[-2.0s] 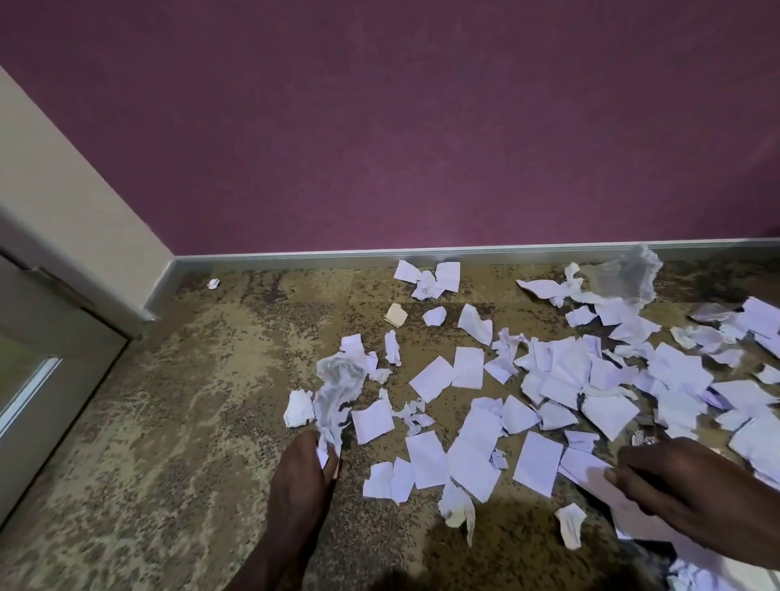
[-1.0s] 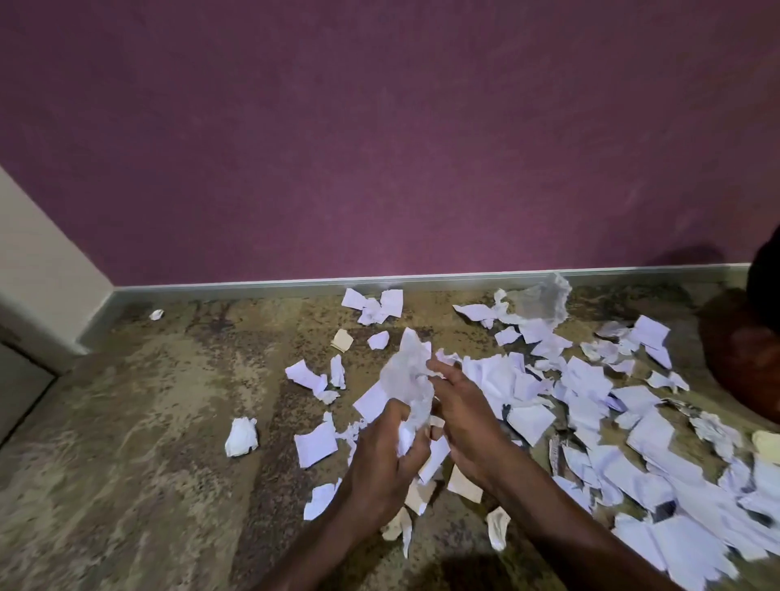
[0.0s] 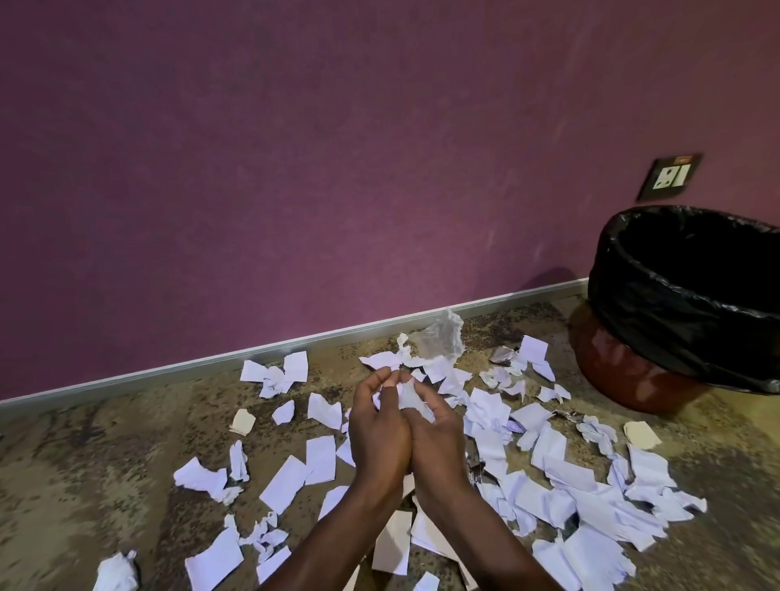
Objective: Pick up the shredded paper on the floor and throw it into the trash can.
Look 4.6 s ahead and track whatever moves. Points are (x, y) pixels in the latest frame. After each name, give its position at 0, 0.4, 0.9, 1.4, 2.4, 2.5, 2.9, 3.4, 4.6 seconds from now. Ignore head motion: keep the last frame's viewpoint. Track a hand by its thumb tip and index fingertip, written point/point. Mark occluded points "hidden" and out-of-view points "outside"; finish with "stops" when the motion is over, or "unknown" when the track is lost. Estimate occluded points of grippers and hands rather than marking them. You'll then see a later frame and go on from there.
crumpled white tissue paper: (408, 400) (429, 396) (517, 345) (730, 232) hidden hidden hidden hidden hidden
small bunch of torn white paper: (207, 478) (207, 478) (207, 478) (207, 478) (207, 478) (207, 478) (207, 478) (207, 478) (235, 452)
left hand: (387, 378)/(396, 370) (397, 341)/(415, 358) (506, 274)/(564, 313) (653, 154)/(658, 215) (436, 316)/(468, 347) (350, 350)/(377, 367) (207, 505)/(178, 511) (234, 550)/(208, 543) (234, 491)/(232, 468)
right hand: (401, 405)/(397, 373) (409, 376)/(395, 383) (515, 319)/(519, 334) (703, 223)/(676, 232) (501, 291)/(483, 309) (468, 324)/(453, 343) (432, 393)/(422, 417) (427, 430)/(421, 455) (422, 473)/(424, 504)

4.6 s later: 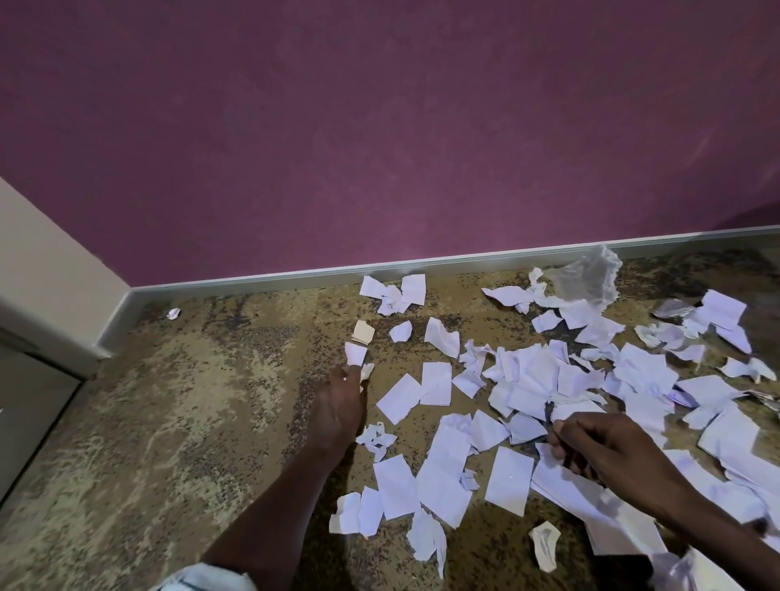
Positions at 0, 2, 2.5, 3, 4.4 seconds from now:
small bunch of torn white paper: (357, 359) outside outside outside hidden
left hand: (354, 393)/(353, 373) (767, 235)/outside unknown
right hand: (562, 425)/(564, 459) (711, 274)/(686, 278) unknown

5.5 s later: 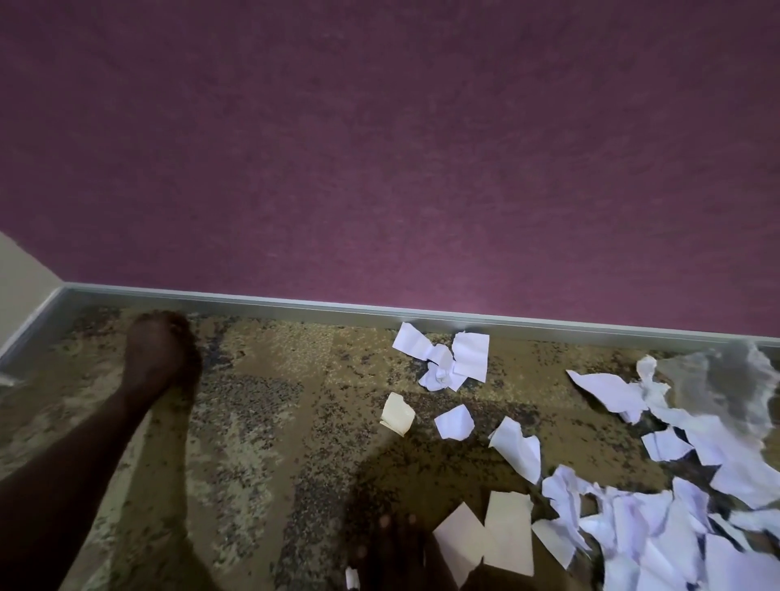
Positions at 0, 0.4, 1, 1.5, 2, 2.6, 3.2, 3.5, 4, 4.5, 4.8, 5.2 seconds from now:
cream paper scrap: (397, 414) (397, 414) (407, 424) (403, 426) (400, 436) (397, 438) (427, 507) (415, 586) hidden hidden hidden hidden
cluster of white paper scraps: (441, 358) (441, 358) (441, 358) (432, 350) (429, 412) (440, 430) (556, 505) outside outside outside outside outside

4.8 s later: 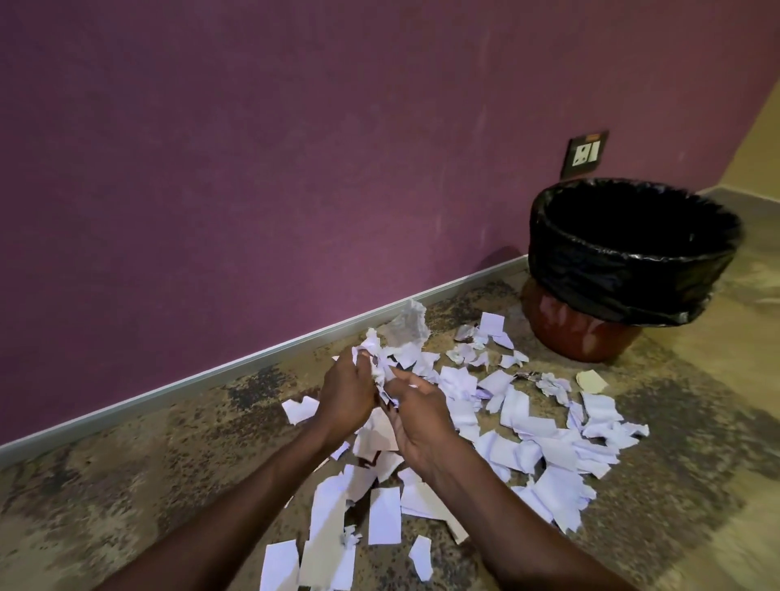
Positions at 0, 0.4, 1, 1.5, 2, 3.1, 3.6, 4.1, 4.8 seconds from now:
cluster of white paper scraps: (377, 363) (476, 281) (659, 200) hidden hidden hidden hidden hidden hidden
handful of flat white paper pieces: (292, 563) (292, 563) (292, 563) (292, 563) (292, 563) (295, 577) (297, 576) (289, 586) (280, 587)
left hand: (362, 349)/(374, 364) (465, 273)/(468, 284) (656, 188)/(655, 202) (623, 179)/(633, 185) (453, 258)/(464, 266) (283, 572)/(263, 563) (292, 563)/(269, 557) (265, 584)/(266, 584) (283, 565)/(266, 564)
right hand: (382, 389)/(380, 371) (476, 306)/(476, 291) (668, 193)/(647, 200) (667, 194)/(652, 202) (502, 271)/(491, 270) outside/(291, 552) (317, 573)/(309, 549) (321, 559)/(317, 547) (315, 498)/(299, 481)

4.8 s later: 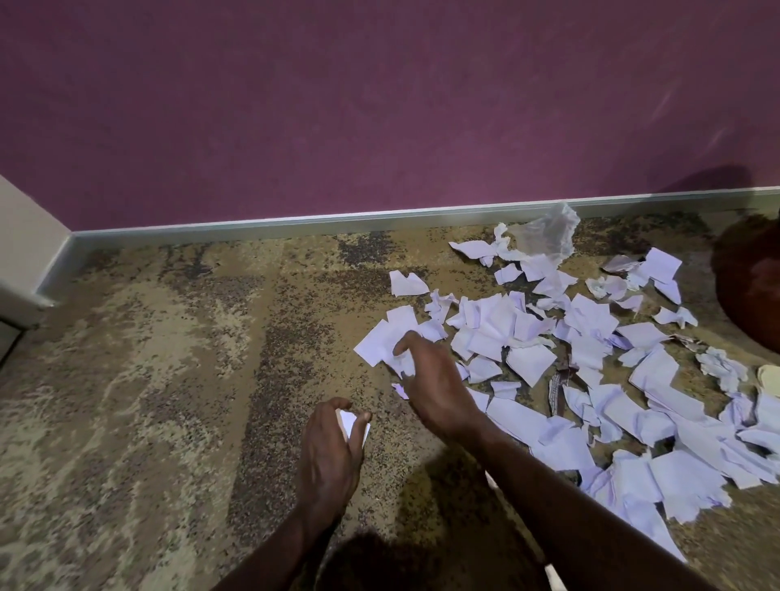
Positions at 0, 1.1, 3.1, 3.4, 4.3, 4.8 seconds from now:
handful of flat white paper pieces: (352, 425) (361, 423) outside outside hidden hidden
left hand: (364, 414)/(349, 406) (383, 411)/(366, 387) outside outside (679, 322)/(677, 338) (511, 531)/(531, 481)
right hand: (409, 373)/(398, 352) (413, 348)/(428, 330) unknown

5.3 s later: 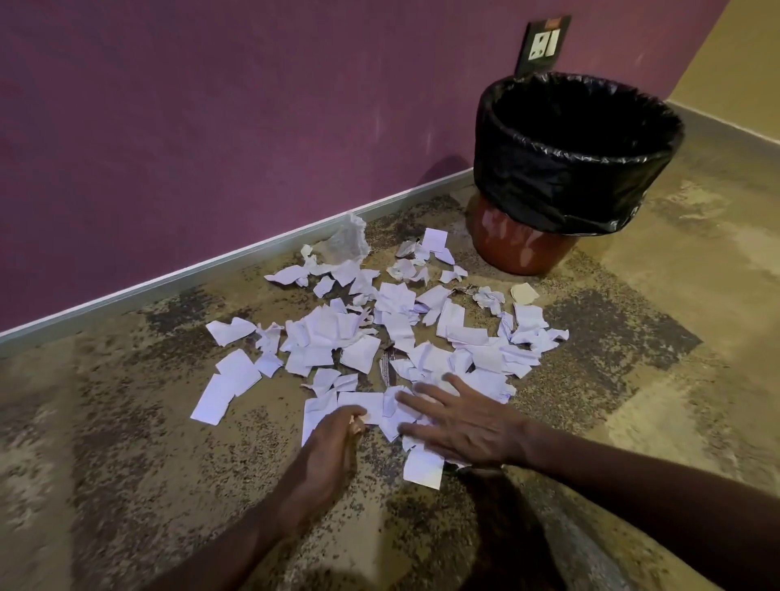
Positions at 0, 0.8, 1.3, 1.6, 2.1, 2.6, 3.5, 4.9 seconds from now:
handful of shredded white paper: (457, 400) (446, 387) (428, 399) (421, 365) (412, 366) (407, 357) (421, 373) (495, 131)
left hand: (348, 431)/(366, 409) (409, 373)/(409, 369) (431, 420)/(409, 423) (372, 370)/(385, 391) (399, 317)/(431, 328) (406, 354)/(409, 353) (404, 360)/(403, 354) (461, 112)/(510, 130)
right hand: (425, 445)/(405, 421) (464, 412)/(412, 370) (441, 402)/(411, 380) (429, 362)/(418, 347) (408, 374)/(404, 359) (422, 354)/(401, 322) (472, 374)/(461, 367) (475, 142)/(475, 134)

